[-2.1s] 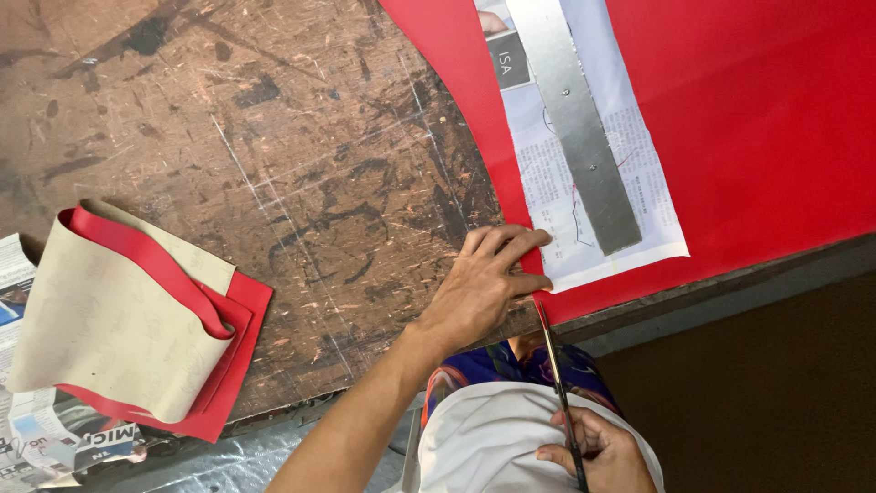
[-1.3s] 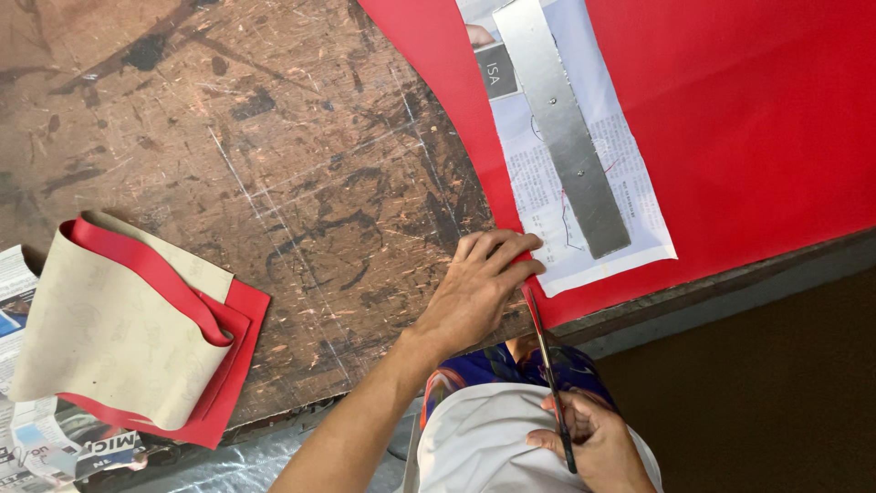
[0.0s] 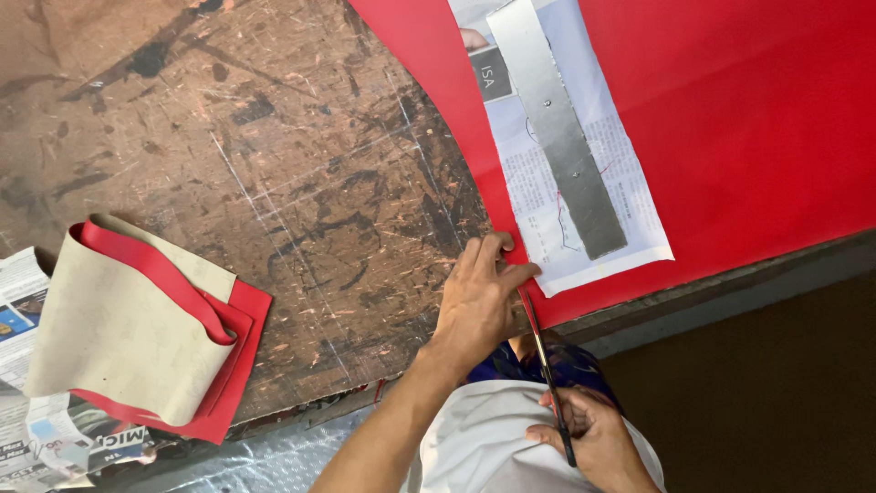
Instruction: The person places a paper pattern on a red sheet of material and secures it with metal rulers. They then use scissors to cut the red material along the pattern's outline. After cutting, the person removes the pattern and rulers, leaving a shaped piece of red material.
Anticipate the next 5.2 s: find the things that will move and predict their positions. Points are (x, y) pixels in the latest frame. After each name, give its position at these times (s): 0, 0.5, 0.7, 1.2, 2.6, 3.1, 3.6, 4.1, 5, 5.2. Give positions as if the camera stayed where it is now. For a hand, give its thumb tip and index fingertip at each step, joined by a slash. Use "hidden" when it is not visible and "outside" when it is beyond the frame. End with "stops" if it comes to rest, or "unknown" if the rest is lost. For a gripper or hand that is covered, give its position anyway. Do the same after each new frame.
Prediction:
black-handled metal scissors: (547, 374) (548, 379) (549, 379) (546, 375) (545, 370) (543, 360) (544, 362) (542, 360) (541, 339) (540, 337)
left hand: (513, 314)/(534, 274) (512, 319)/(536, 276) (507, 313)/(535, 276) (503, 301)/(535, 274) (520, 343)/(537, 281) (520, 344)/(537, 282) (520, 318)/(530, 282) (516, 290)/(513, 296) stops
right hand: (534, 439)/(544, 411) (532, 441)/(544, 414) (534, 440)/(544, 414) (531, 436)/(543, 412) (530, 428)/(539, 402) (531, 421)/(539, 396) (531, 420)/(539, 396) (528, 420)/(536, 394) (524, 400)/(535, 376) (522, 396)/(532, 371)

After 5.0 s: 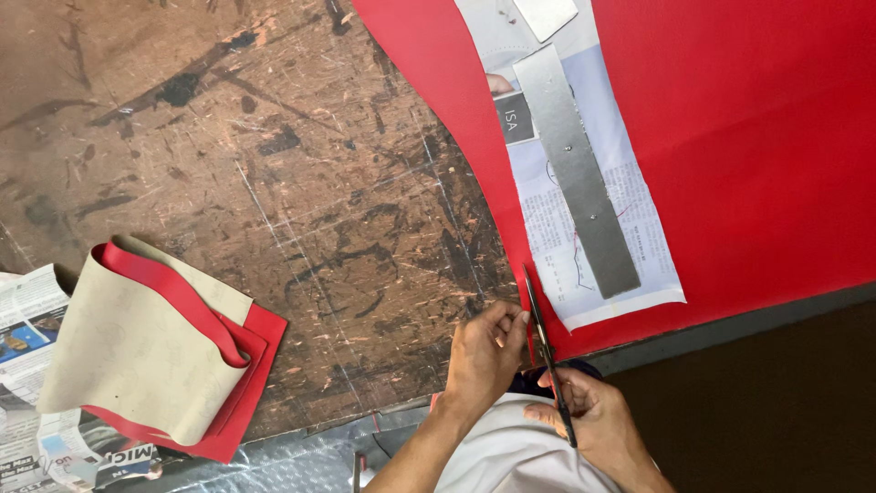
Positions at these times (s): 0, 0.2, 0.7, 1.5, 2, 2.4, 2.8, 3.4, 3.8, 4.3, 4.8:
black-handled metal scissors: (547, 353) (546, 352) (542, 328) (531, 289) (529, 267) (526, 252) (522, 230) (515, 211) (521, 207) (518, 195) (516, 174)
left hand: (527, 315)/(524, 318) (527, 317)/(525, 319) (525, 318)/(525, 321) (516, 319)/(517, 319) (517, 321)/(519, 320) (516, 323)/(521, 322) (522, 321)/(522, 327) (519, 323)/(518, 327) (434, 134)/(423, 115) (459, 116)/(402, 36) (459, 111)/(401, 31)
right hand: (530, 415)/(540, 390) (529, 412)/(538, 385) (520, 385)/(528, 361) (512, 347)/(518, 331) (508, 324)/(519, 310) (505, 306)/(516, 291) (500, 283)/(513, 271) (497, 271)/(510, 258) (499, 262)/(516, 257) (495, 253)/(510, 244) (494, 233)/(507, 223)

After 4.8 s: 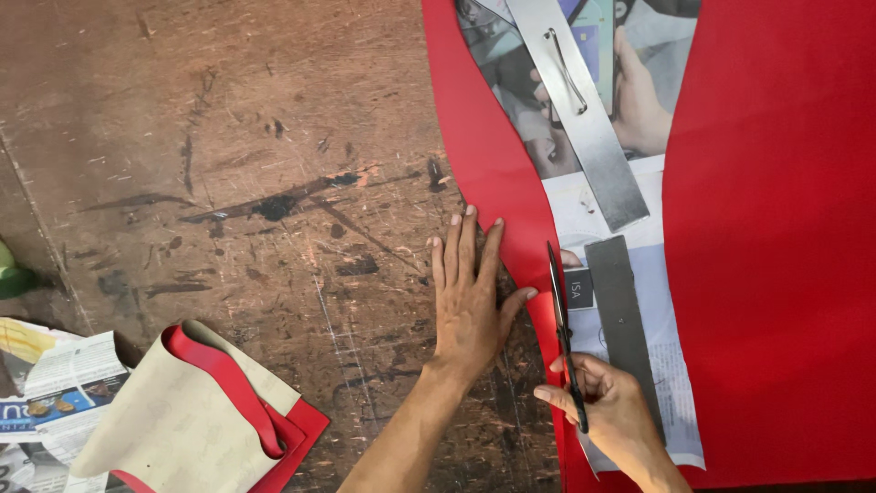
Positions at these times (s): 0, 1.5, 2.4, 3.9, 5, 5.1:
black-handled metal scissors: (565, 336) (563, 281) (562, 247) (538, 179) (521, 156) (520, 152)
left hand: (531, 291)/(495, 220) (529, 279)/(489, 211) (528, 280)/(489, 210) (482, 192)/(469, 145) (417, 57)/outside (415, 60)/outside
right hand: (540, 393)/(550, 378) (542, 339)/(556, 327) (546, 302)/(562, 289) (528, 237)/(544, 227) (514, 216)/(528, 205) (509, 209)/(526, 199)

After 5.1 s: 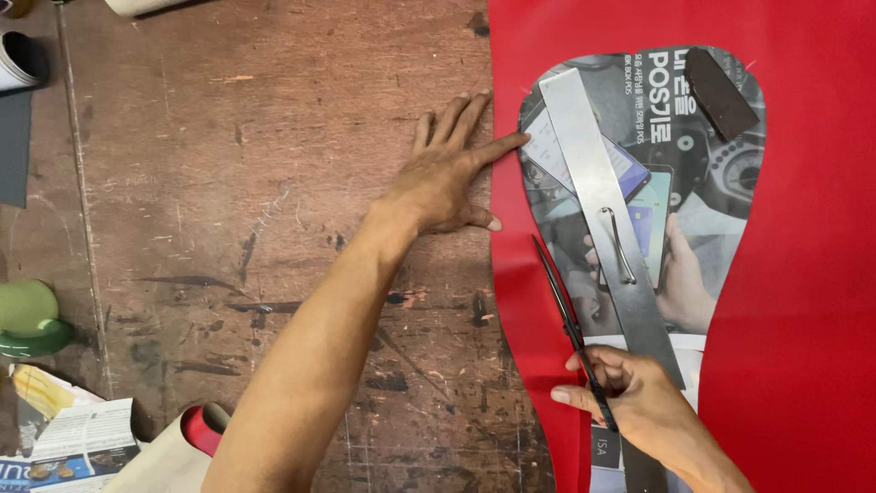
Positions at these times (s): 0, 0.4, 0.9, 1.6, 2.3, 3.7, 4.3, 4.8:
black-handled metal scissors: (574, 333) (572, 324) (560, 307) (549, 291) (540, 274) outside outside outside
left hand: (493, 238)/(526, 138) (490, 238)/(524, 137) (488, 234)/(521, 138) (490, 235)/(522, 137) (490, 236)/(522, 137) (592, 476)/(604, 451) outside outside
right hand: (557, 390)/(572, 379) (553, 383)/(571, 372) (542, 367)/(558, 357) (529, 351)/(541, 338) (514, 330)/(531, 323) outside outside outside

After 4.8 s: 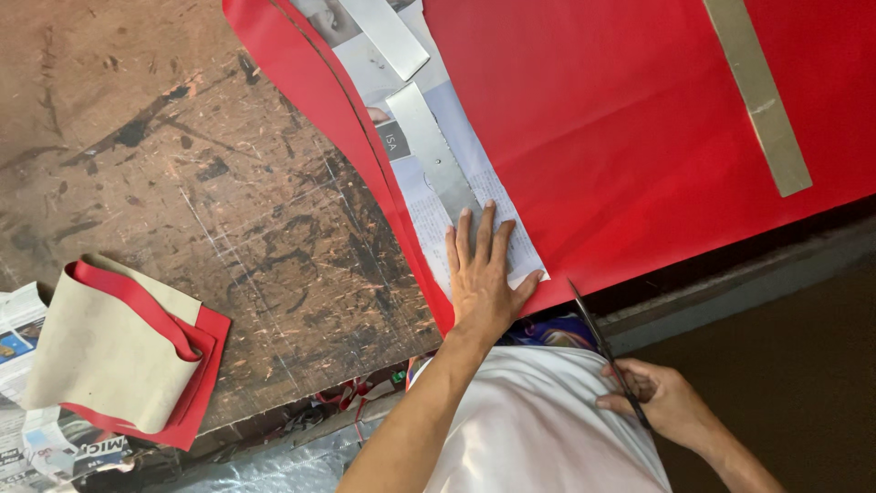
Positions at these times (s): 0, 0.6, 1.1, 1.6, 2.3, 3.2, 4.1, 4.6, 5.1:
black-handled metal scissors: (606, 352) (592, 344) (592, 344) (581, 330) (575, 313) (558, 280) (543, 242) (539, 242) (537, 233)
left hand: (537, 276)/(511, 220) (537, 276)/(510, 221) (539, 277)/(510, 221) (542, 283)/(510, 221) (538, 284)/(509, 219) (536, 284)/(506, 219) (535, 283)/(509, 217) (496, 231)/(484, 193) (486, 201)/(459, 132)
right hand: (601, 405)/(605, 380) (582, 396)/(587, 371) (583, 395)/(587, 374) (574, 386)/(583, 366) (567, 368)/(576, 346) (545, 332)/(555, 318) (531, 293)/(540, 279) (524, 292)/(532, 278) (521, 284)/(533, 270)

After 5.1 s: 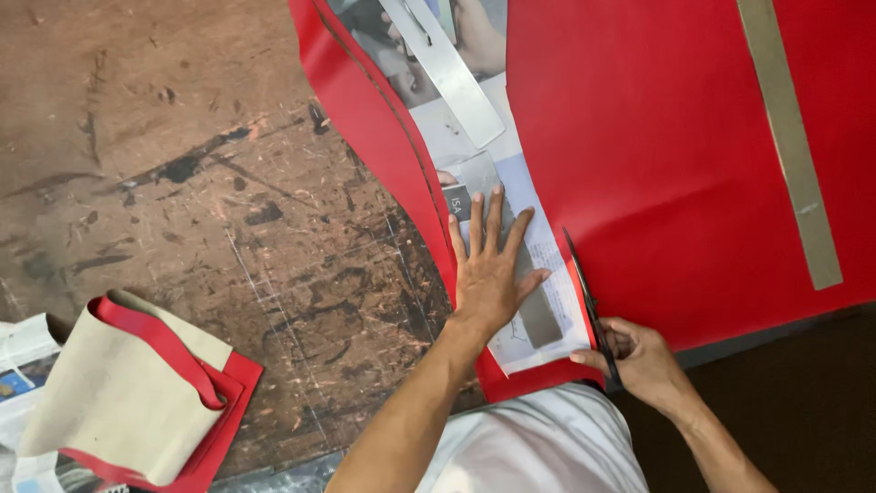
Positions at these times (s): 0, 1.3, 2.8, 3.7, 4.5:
black-handled metal scissors: (590, 305) (574, 263) (553, 208) (537, 168) (524, 145)
left hand: (549, 276)/(531, 210) (545, 255)/(527, 197) (496, 89)/(488, 64) (495, 83)/(487, 60) (493, 77)/(483, 53)
right hand: (575, 358)/(582, 339) (557, 308)/(570, 298) (538, 261)/(554, 256) (518, 225)/(533, 218) (500, 195)/(512, 189)

